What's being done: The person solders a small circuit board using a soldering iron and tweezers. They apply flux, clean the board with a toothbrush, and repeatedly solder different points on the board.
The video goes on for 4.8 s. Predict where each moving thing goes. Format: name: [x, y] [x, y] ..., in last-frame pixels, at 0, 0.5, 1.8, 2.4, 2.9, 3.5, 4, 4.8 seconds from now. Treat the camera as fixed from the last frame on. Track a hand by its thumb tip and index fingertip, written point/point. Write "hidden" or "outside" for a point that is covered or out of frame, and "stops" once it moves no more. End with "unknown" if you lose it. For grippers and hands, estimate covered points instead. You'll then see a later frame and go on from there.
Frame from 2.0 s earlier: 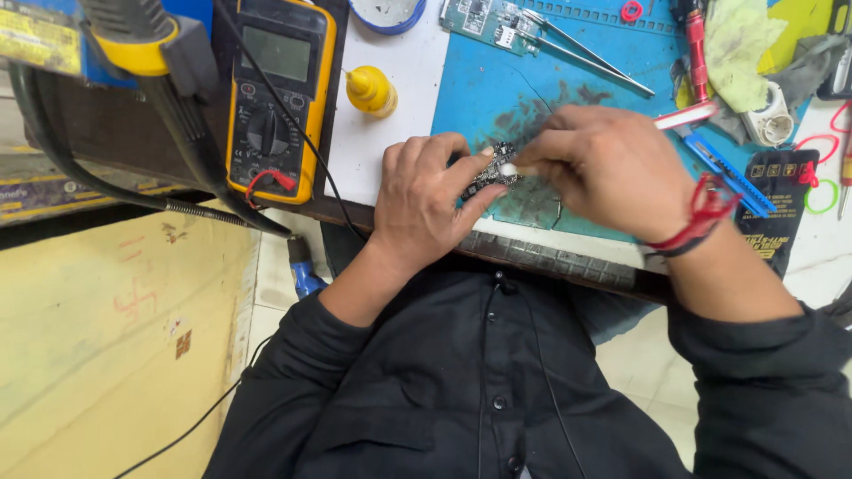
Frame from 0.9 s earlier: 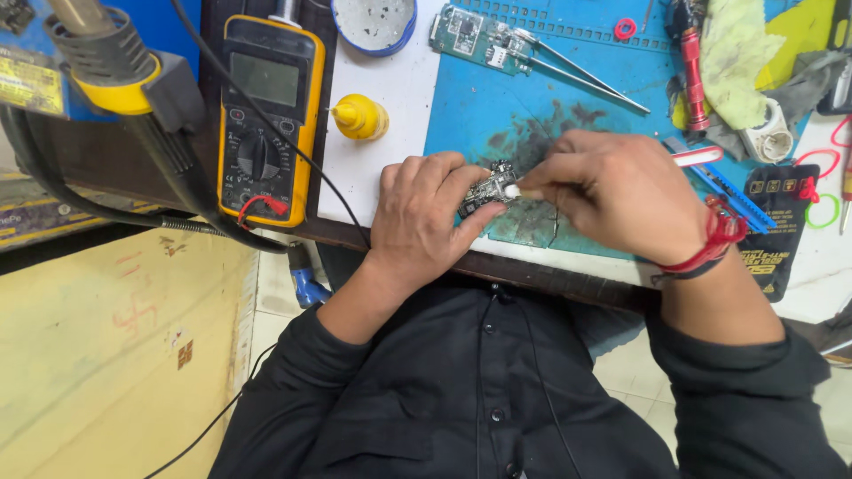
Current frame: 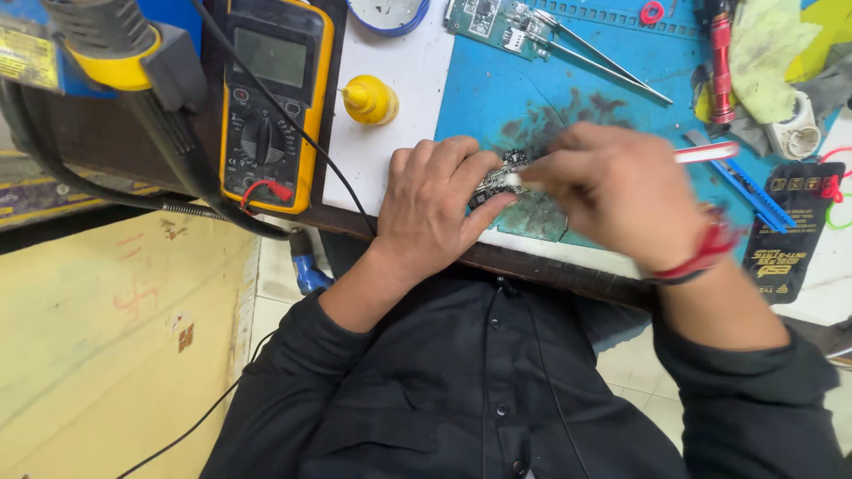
red and white toothbrush: [626, 165] [636, 163] [620, 172] [648, 159] [632, 174] stops
right hand: [552, 189]/[529, 178] [548, 191]/[529, 181] [548, 197]/[518, 187] [555, 158]/[563, 146] [535, 180]/[539, 170] [537, 184]/[540, 174] [540, 185]/[541, 173] [538, 190]/[543, 179]

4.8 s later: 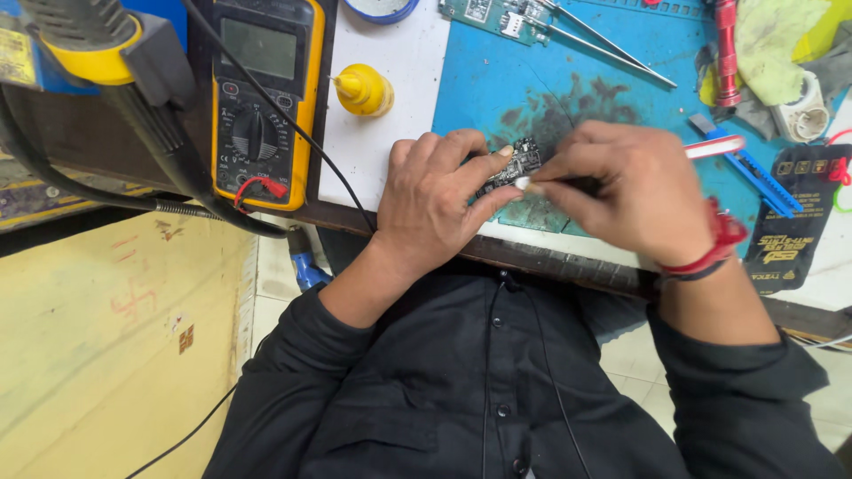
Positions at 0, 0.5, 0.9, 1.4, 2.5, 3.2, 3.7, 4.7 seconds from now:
red and white toothbrush: [631, 161] [642, 157] [633, 156] [622, 165] [629, 188] [619, 180] [671, 190] [742, 131]
metal tweezers: [611, 48] [611, 48] [611, 48] [611, 48] [611, 48] [611, 48] [611, 48] [670, 139]
right hand: [539, 181]/[544, 170] [547, 181]/[543, 171] [552, 187]/[541, 179] [547, 181]/[533, 175] [558, 180]/[564, 172] [543, 179]/[541, 173] [572, 189]/[574, 181] [686, 129]/[694, 136]

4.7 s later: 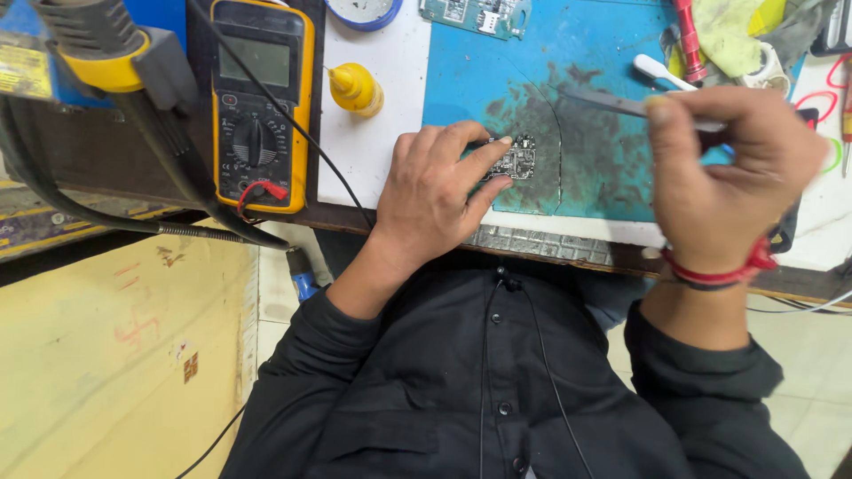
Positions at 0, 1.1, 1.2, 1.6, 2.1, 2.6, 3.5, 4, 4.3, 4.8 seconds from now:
metal tweezers: [646, 110] [599, 221] [599, 221] [599, 221] [599, 222] [600, 222] [595, 223] stops
right hand: [660, 103]/[668, 110] [558, 192]/[566, 184] [560, 191]/[568, 184] [561, 190]/[569, 185] [558, 191]/[568, 186] [558, 191]/[568, 186] [556, 193]/[564, 187] stops

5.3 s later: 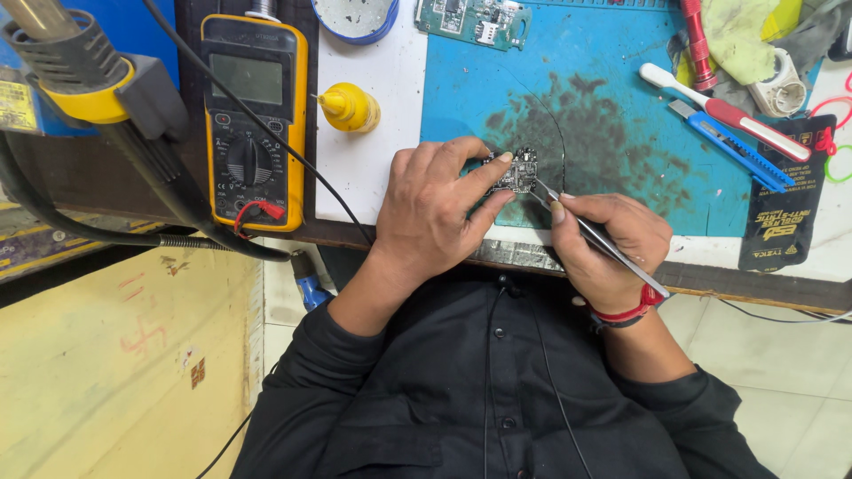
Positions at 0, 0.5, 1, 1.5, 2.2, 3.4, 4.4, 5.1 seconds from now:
small dark circuit board: [514, 172] [513, 172] [514, 172] [507, 173] [510, 184] stops
metal tweezers: [599, 237] [599, 238] [600, 238] [616, 232] [595, 211] [597, 211] [598, 211] [593, 216]
left hand: [507, 198]/[507, 158] [507, 198]/[507, 158] [507, 198]/[507, 158] [516, 200]/[498, 150] [517, 216]/[511, 145] stops
right hand: [558, 205]/[567, 200] [557, 206]/[568, 202] [557, 205]/[568, 200] [575, 198]/[588, 188] [556, 184]/[568, 174] stops

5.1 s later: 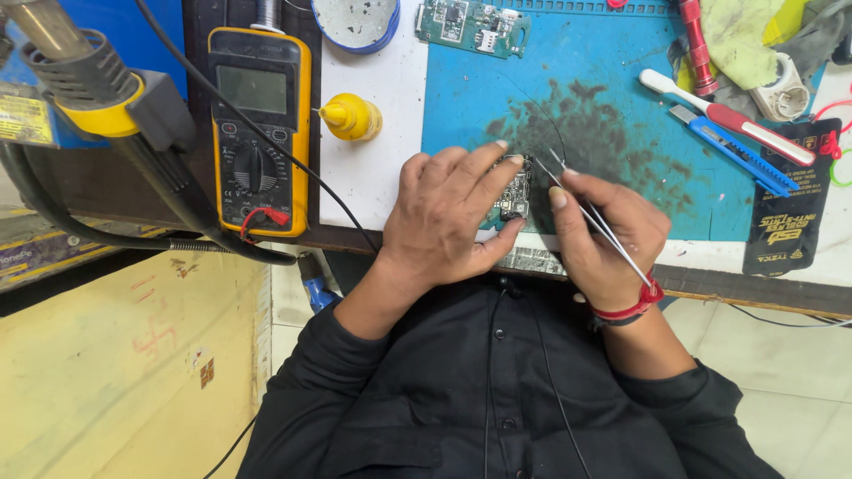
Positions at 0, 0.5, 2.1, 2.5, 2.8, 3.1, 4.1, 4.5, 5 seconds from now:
metal tweezers: [595, 221] [583, 234] [582, 232] [580, 230] [582, 231] [582, 237] [413, 322] [404, 330] [309, 393]
left hand: [519, 223]/[515, 158] [518, 225]/[514, 170] [518, 224]/[514, 171] [519, 223]/[515, 170] [516, 224]/[515, 170] [513, 223]/[526, 174] [456, 295]/[436, 283] [453, 297]/[431, 284] [394, 369]/[371, 343]
right hand: [559, 192]/[569, 178] [545, 197]/[556, 195] [546, 197]/[554, 193] [547, 196]/[553, 193] [548, 195]/[556, 194] [544, 208]/[565, 204] unknown

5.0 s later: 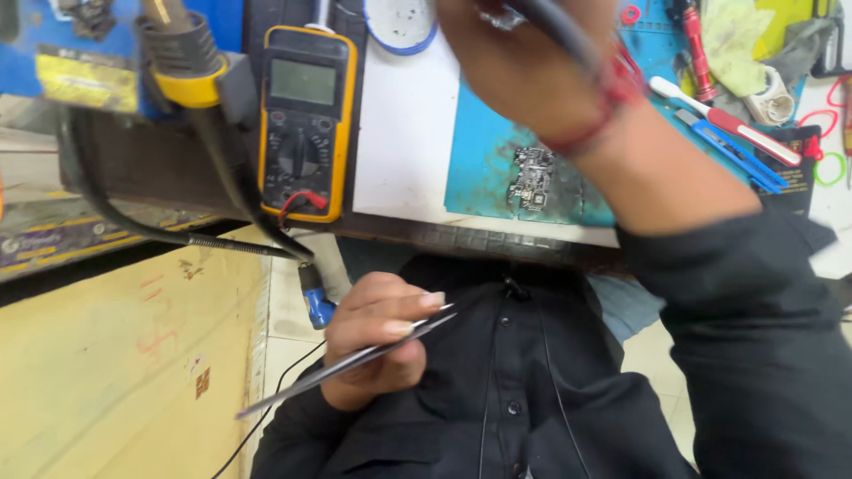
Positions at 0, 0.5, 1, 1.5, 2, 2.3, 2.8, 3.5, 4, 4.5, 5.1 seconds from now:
metal tweezers: [349, 362] [471, 184] [491, 196] [491, 198] stops
gray soldering iron: hidden [638, 219] [628, 251] stops
left hand: [429, 342]/[409, 315] [524, 179]/[515, 169] [537, 183]/[526, 175] stops

